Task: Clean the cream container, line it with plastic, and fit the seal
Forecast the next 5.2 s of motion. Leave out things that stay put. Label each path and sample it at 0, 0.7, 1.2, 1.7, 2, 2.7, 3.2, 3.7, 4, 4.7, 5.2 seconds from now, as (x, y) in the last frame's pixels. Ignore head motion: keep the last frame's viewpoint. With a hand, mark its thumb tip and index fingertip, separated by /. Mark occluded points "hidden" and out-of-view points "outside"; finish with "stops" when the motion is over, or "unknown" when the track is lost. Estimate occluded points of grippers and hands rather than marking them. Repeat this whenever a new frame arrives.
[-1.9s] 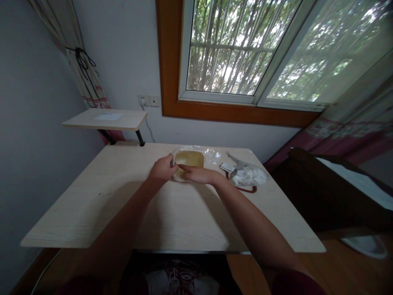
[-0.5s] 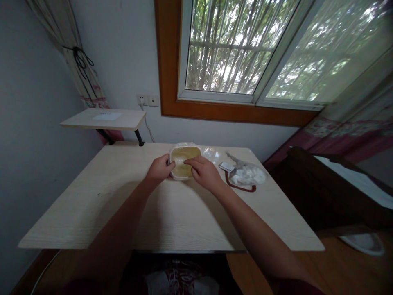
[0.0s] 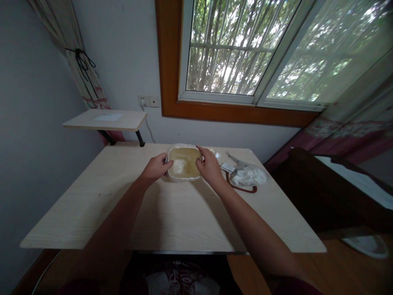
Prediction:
left hand: (173, 162)/(170, 163) (183, 154)/(181, 155) (169, 156)/(177, 154) (172, 151)/(177, 146) (171, 158)/(176, 152) (174, 178)/(179, 176) (174, 157)/(173, 144) (171, 153)/(173, 147) (169, 150)/(173, 147) (165, 154)/(175, 155) (163, 157)/(173, 156)
right hand: (199, 159)/(195, 146) (197, 159)/(192, 149) (197, 158)/(192, 149) (198, 158)/(194, 148) (198, 158)/(195, 148) (199, 156)/(194, 147) (196, 156)/(192, 147) (198, 152)/(194, 144) (197, 151)/(190, 148) (196, 150)/(187, 152) (197, 150)/(187, 152)

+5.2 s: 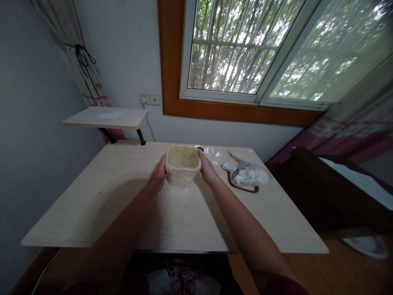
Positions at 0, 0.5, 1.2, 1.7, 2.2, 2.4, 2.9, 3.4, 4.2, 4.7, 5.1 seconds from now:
left hand: (165, 156)/(175, 155) (173, 166)/(171, 150) (166, 168)/(162, 156) (165, 160)/(162, 153) (164, 161)/(160, 156) (162, 160)/(159, 154) (173, 155)/(169, 158) (175, 161)/(167, 166) (156, 165)/(157, 159) (158, 166)/(156, 162) (158, 167)/(159, 164)
right hand: (199, 149)/(189, 151) (195, 157)/(193, 146) (191, 165)/(190, 158) (190, 164)/(189, 159) (190, 165)/(189, 160) (190, 165)/(189, 160) (190, 165)/(191, 169) (191, 163)/(188, 168) (223, 174)/(222, 170) (230, 176)/(232, 174) (227, 175)/(232, 170)

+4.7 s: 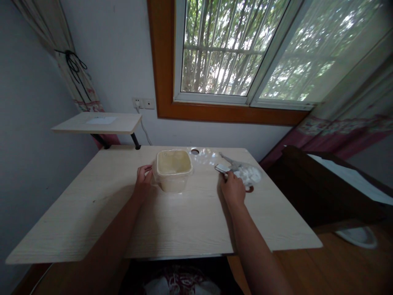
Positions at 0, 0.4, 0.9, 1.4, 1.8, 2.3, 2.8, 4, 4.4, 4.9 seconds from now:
brown square seal ring: (239, 181) (234, 177) (232, 172) (224, 173) (223, 179) (223, 179) (223, 179) (219, 176) (210, 162) (200, 154)
clear plastic bag of white tissues: (247, 175) (247, 175) (247, 175) (247, 175) (247, 175) (233, 174) (244, 168) (243, 176) stops
right hand: (225, 177)/(227, 175) (223, 176)/(227, 170) (229, 173)/(232, 171) (222, 176)/(221, 173) (227, 174)/(227, 171) (231, 177)/(233, 171) (244, 171)/(246, 164) (214, 186)/(214, 186) (210, 182)/(208, 178) (201, 173)/(199, 169)

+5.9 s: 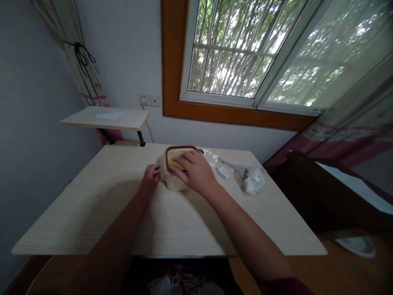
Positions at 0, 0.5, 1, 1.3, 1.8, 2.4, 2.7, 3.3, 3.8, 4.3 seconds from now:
left hand: (161, 173)/(161, 169) (153, 167)/(156, 162) (172, 173)/(168, 152) (173, 174)/(168, 151) (175, 177)/(169, 150) (177, 176)/(169, 149) (178, 174)/(170, 150) (172, 166)/(172, 153) stops
right hand: (174, 169)/(173, 162) (206, 159)/(202, 147) (204, 162)/(196, 151) (202, 164)/(196, 152) (198, 163)/(196, 147) (197, 160)/(197, 144) (197, 160)/(196, 146) (196, 163)/(193, 150) stops

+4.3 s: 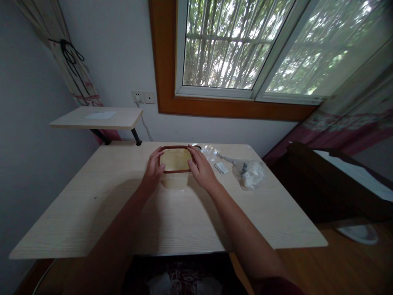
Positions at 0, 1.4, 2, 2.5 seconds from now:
left hand: (164, 165)/(164, 154) (164, 163)/(166, 152) (160, 155)/(166, 146) (159, 156)/(164, 146)

